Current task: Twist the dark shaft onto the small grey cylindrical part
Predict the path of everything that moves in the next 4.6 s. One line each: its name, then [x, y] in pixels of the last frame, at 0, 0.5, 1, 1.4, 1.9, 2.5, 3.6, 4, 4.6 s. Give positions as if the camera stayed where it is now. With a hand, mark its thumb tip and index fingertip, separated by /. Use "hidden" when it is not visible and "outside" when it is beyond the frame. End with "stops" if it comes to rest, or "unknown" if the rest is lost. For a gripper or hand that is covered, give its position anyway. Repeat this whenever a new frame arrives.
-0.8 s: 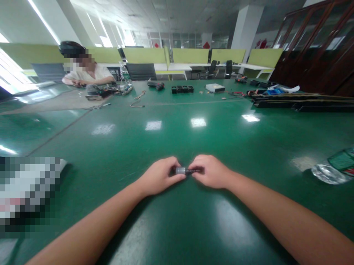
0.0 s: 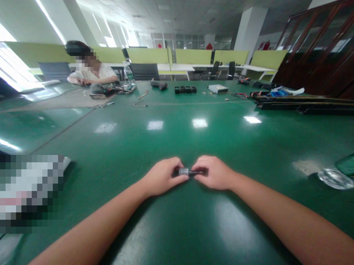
right hand: [197, 178]/[192, 175] [196, 177]/[192, 175] [199, 176]/[194, 175] [199, 176]/[195, 175] [199, 177]/[198, 175] [202, 176]/[200, 175] [207, 173]/[205, 172] [205, 174]/[202, 174] [200, 172]/[194, 168]

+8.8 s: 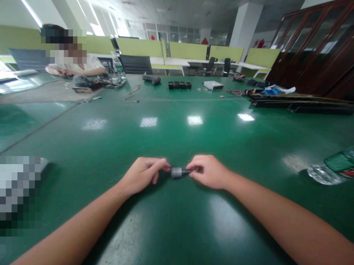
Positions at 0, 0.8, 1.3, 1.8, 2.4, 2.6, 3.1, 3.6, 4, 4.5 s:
left hand: [170, 164]/[170, 171] [177, 178]/[177, 171] stops
right hand: [191, 175]/[187, 173] [188, 176]/[184, 173] [190, 176]/[186, 174] [190, 176]/[186, 174] [192, 175]/[188, 174] [193, 176]/[189, 175] [194, 175]/[191, 174] [195, 175]/[193, 174] [198, 175]/[196, 173] [202, 172]/[199, 171]

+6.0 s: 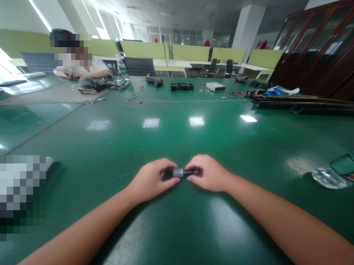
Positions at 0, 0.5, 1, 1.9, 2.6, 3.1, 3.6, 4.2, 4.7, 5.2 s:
right hand: [189, 178]/[187, 173] [188, 176]/[185, 173] [189, 178]/[186, 176] [190, 180]/[186, 177] [191, 179]/[188, 177] [193, 177]/[191, 176] [196, 176]/[194, 174] [200, 176]/[197, 175] [203, 174]/[201, 172] [195, 179]/[187, 166]

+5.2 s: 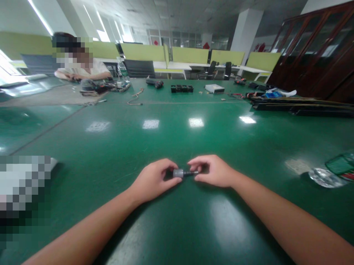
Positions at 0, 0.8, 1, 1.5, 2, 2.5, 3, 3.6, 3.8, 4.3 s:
right hand: [197, 178]/[188, 166] [189, 179]/[185, 174] [189, 178]/[185, 175] [190, 178]/[186, 175] [191, 178]/[186, 175] [191, 178]/[187, 175] [192, 178]/[187, 176] [193, 178]/[189, 176] [194, 177]/[191, 175] [194, 177]/[193, 175]

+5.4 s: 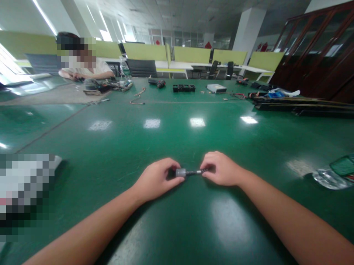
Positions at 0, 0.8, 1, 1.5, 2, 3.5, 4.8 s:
right hand: [204, 174]/[202, 173] [202, 174]/[196, 165] [201, 175]/[198, 173] [200, 177]/[190, 164] [193, 179]/[189, 172] [193, 178]/[190, 176] [195, 178]/[193, 176]

